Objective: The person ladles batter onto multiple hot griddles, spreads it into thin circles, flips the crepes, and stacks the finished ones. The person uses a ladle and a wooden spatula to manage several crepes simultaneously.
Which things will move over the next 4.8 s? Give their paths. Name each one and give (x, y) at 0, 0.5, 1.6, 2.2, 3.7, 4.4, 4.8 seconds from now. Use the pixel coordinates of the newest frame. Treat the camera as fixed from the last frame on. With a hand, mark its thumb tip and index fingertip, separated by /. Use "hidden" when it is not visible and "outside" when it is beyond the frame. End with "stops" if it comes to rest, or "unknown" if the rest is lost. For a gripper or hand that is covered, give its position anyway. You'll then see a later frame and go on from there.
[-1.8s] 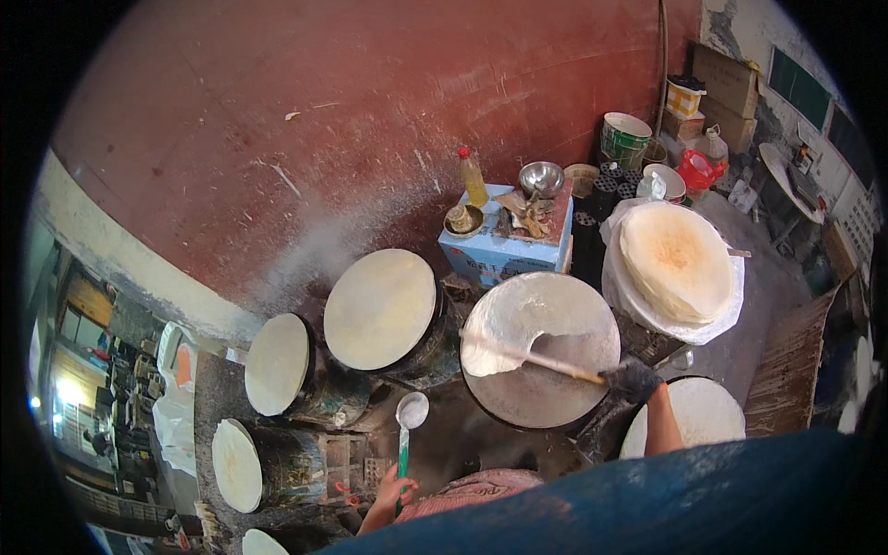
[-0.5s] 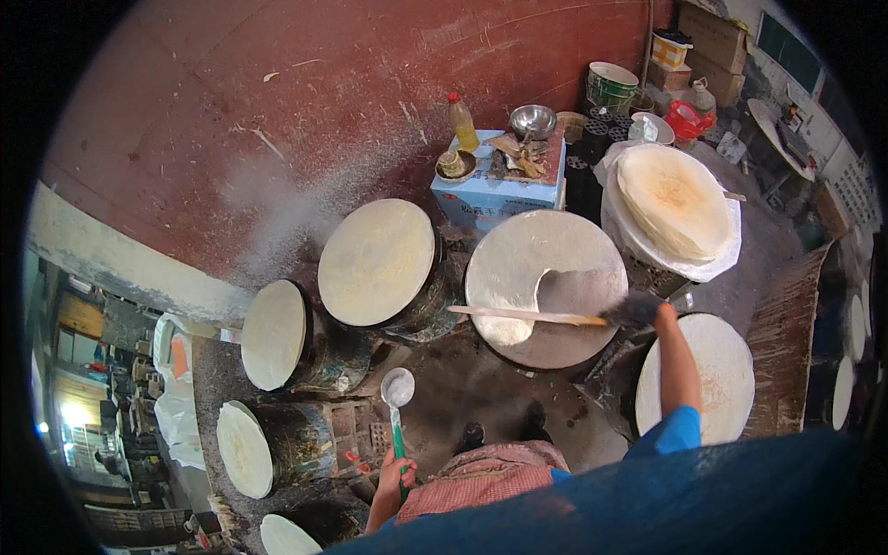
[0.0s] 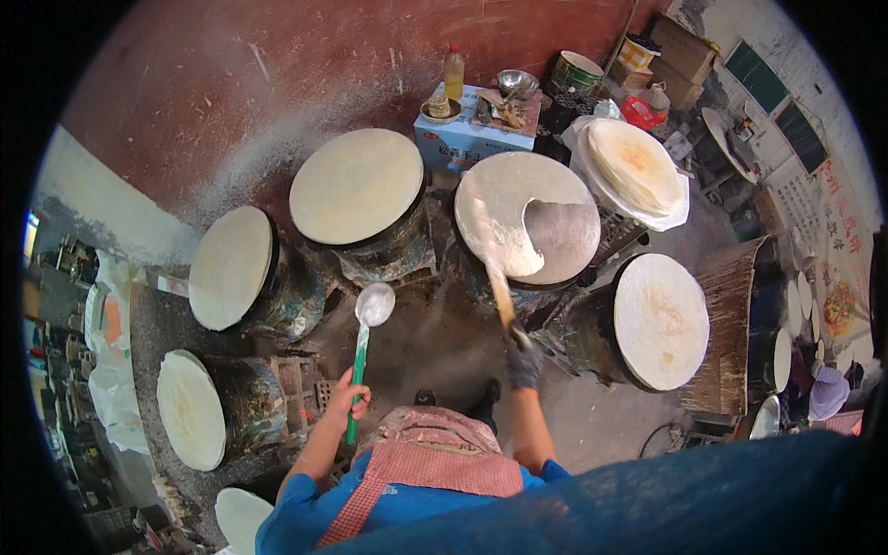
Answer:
metal ladle with green handle: (362, 343) (347, 343) (417, 324) (412, 327) (492, 249) (476, 339) (507, 407)
long wooden spatula: (495, 273) (486, 262) (527, 261) (523, 222) (535, 268) (547, 286) (593, 334)
left hand: (365, 392)/(364, 368) (355, 397)/(355, 367) (414, 374)/(418, 349) (413, 363)/(413, 342) (490, 275)/(492, 273) (463, 369)/(477, 359) (494, 426)/(512, 420)
right hand: (517, 346)/(521, 334) (513, 338)/(517, 331) (564, 333)/(568, 329) (559, 285)/(558, 281) (553, 352)/(560, 338) (571, 374)/(584, 361) (639, 378)/(642, 368)

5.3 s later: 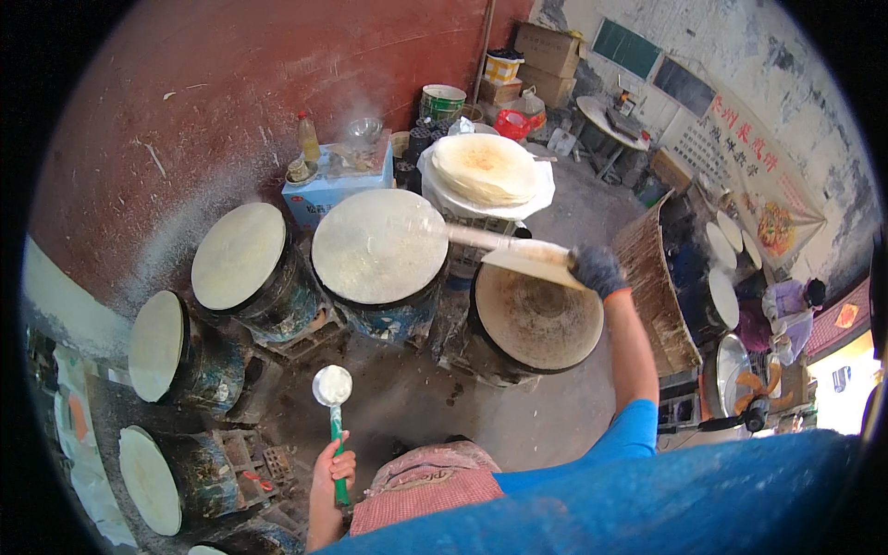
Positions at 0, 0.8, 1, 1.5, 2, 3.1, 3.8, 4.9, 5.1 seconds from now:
metal ladle with green handle: (336, 419) (335, 387) (336, 373) (332, 434) outside hidden outside (545, 294) (538, 275)
long wooden spatula: (502, 243) (562, 161) (553, 171) (456, 350) outside hidden outside (583, 340) (611, 315)
large thin crepe with browned center: (534, 264) (487, 154) (485, 164) stops
left hand: (335, 441)/(347, 433) (337, 390)/(346, 381) (338, 381)/(347, 372) (339, 431)/(347, 431) outside unknown
right hand: (571, 264)/(575, 259) (531, 181)/(529, 186) (523, 193)/(522, 197) (411, 222)/(412, 216) (302, 545)/(293, 536) outside outside (589, 404)/(596, 399) (588, 388)/(588, 384)

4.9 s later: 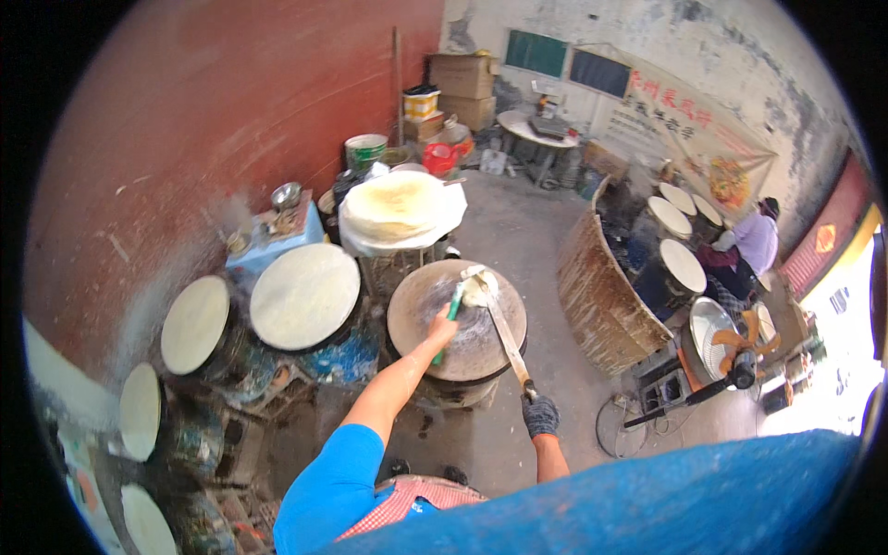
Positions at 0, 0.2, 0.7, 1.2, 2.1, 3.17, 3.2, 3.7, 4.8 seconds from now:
metal ladle with green handle: (457, 302) (448, 286) (393, 331) (377, 360) (378, 380) (346, 414) (345, 416) (339, 437) (312, 441)
long wooden spatula: (505, 337) (530, 307) (484, 309) (477, 314) (459, 310) (441, 321) (448, 330) (448, 342) (436, 377)
left hand: (450, 322)/(450, 300) (434, 316)/(442, 291) (385, 365)/(381, 338) (370, 398)/(365, 375) (381, 421)/(369, 397) (365, 442)/(354, 433) (365, 445)/(354, 436) (358, 466)/(347, 454) (318, 480)/(317, 458)
right hand: (526, 399)/(535, 393) (523, 384)/(524, 380) (495, 360)/(500, 357) (488, 362)/(488, 364) (503, 349)/(500, 343) (501, 325)/(500, 327) (506, 331)/(506, 336) (516, 338)/(524, 342) (464, 435)/(472, 430)

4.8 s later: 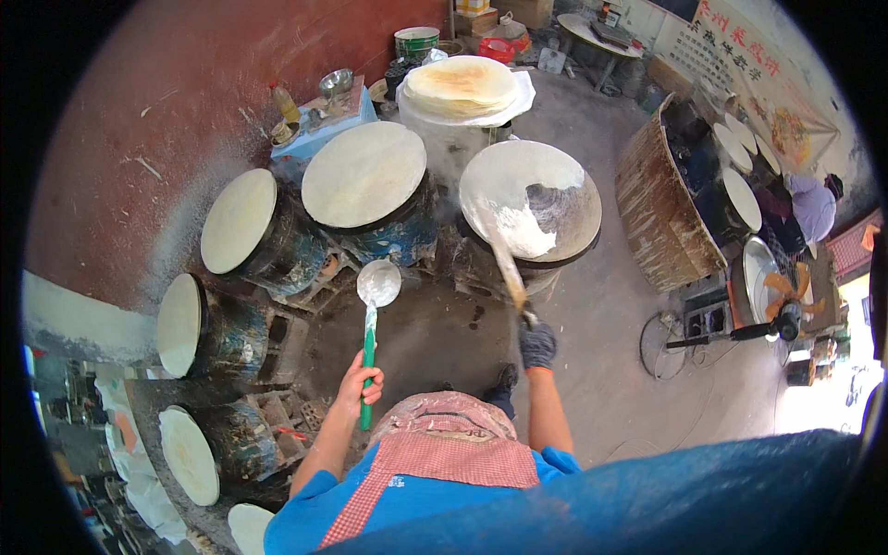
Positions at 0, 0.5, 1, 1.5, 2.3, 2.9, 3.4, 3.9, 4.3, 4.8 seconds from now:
metal ladle with green handle: (370, 329) (359, 333) (398, 317) (429, 313) (400, 312) (414, 268) (496, 223) (433, 276) (343, 334) (279, 481)
long wooden spatula: (505, 261) (551, 253) (563, 232) (545, 266) (574, 215) (561, 230) (546, 255) (496, 235) (362, 186) (196, 354)
left hand: (375, 372)/(374, 347) (369, 378)/(368, 349) (398, 361)/(402, 336) (430, 351)/(433, 329) (406, 351)/(406, 329) (419, 299)/(419, 282) (507, 243)/(498, 238) (433, 293)/(446, 287) (354, 351)/(358, 335) (289, 482)/(290, 475)
right hand: (529, 326)/(537, 322) (551, 309)/(553, 310) (563, 307)/(568, 308) (575, 314)/(577, 316) (570, 275)/(566, 279) (586, 269)/(589, 262) (571, 313)/(576, 307) (540, 315)/(548, 307) (414, 266)/(417, 261) (237, 363)/(240, 361)

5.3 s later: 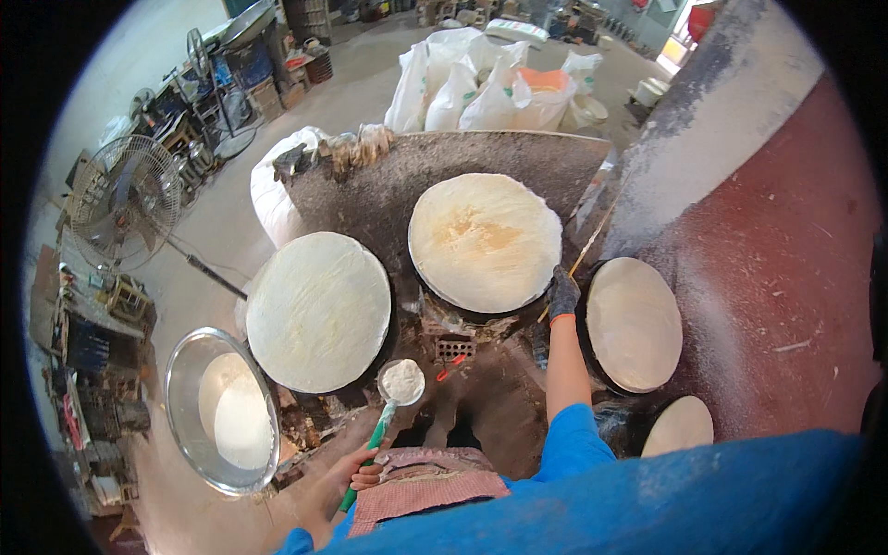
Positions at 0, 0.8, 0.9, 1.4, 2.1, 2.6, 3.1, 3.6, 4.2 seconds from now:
metal ladle with green handle: (383, 423) (389, 424) (392, 429) (508, 497) (569, 545) (563, 547) (521, 551) (302, 512) (248, 452)
long wooden spatula: (583, 254) (629, 209) (671, 238) outside outside outside outside (367, 426) (263, 432)
large thin crepe with golden streaks: (484, 241) (498, 233) (523, 263) outside outside outside hidden hidden hidden
left hand: (372, 447)/(386, 441) (378, 442)/(390, 441) (382, 446)/(393, 446) (505, 507)/(509, 511) (561, 553)/(561, 554) (559, 551)/(560, 552) outside (317, 537)/(315, 521) (259, 457)/(260, 463)
right hand: (558, 269)/(559, 277) (556, 260)/(561, 259) (586, 301)/(592, 298) outside outside outside outside (447, 468)/(452, 454) (292, 428)/(301, 417)

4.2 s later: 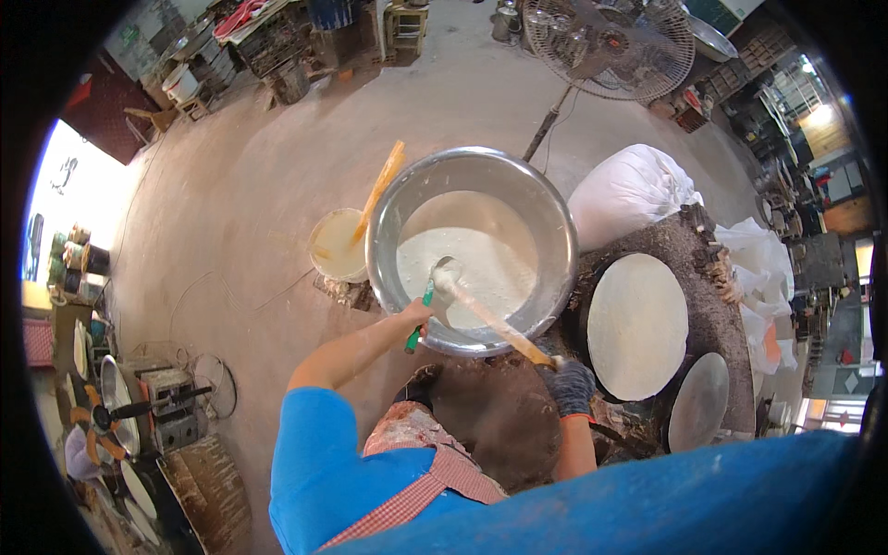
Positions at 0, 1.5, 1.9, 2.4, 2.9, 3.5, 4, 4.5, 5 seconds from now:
metal ladle with green handle: (429, 294) (480, 262) (619, 329) (702, 442) (714, 389) (674, 379) (661, 385) (655, 387) (653, 402)
long wooden spatula: (499, 326) (532, 314) (607, 363) (664, 477) (701, 456) (702, 429) (701, 412) (698, 401) (713, 413)
left hand: (432, 310)/(428, 316) (462, 287)/(465, 281) (590, 357)/(588, 352) (695, 441)/(697, 447) (694, 393)/(712, 386) (649, 395)/(664, 378) (635, 401)/(645, 384) (629, 409)/(638, 388) (630, 424)/(643, 403)
right hand: (543, 370)/(554, 369) (544, 408)/(547, 404) (577, 453)/(577, 447) (613, 532)/(613, 532) (668, 484)/(671, 481) (672, 450)/(667, 449) (671, 439)/(670, 438) (674, 445)/(673, 442) (684, 444)/(681, 442)

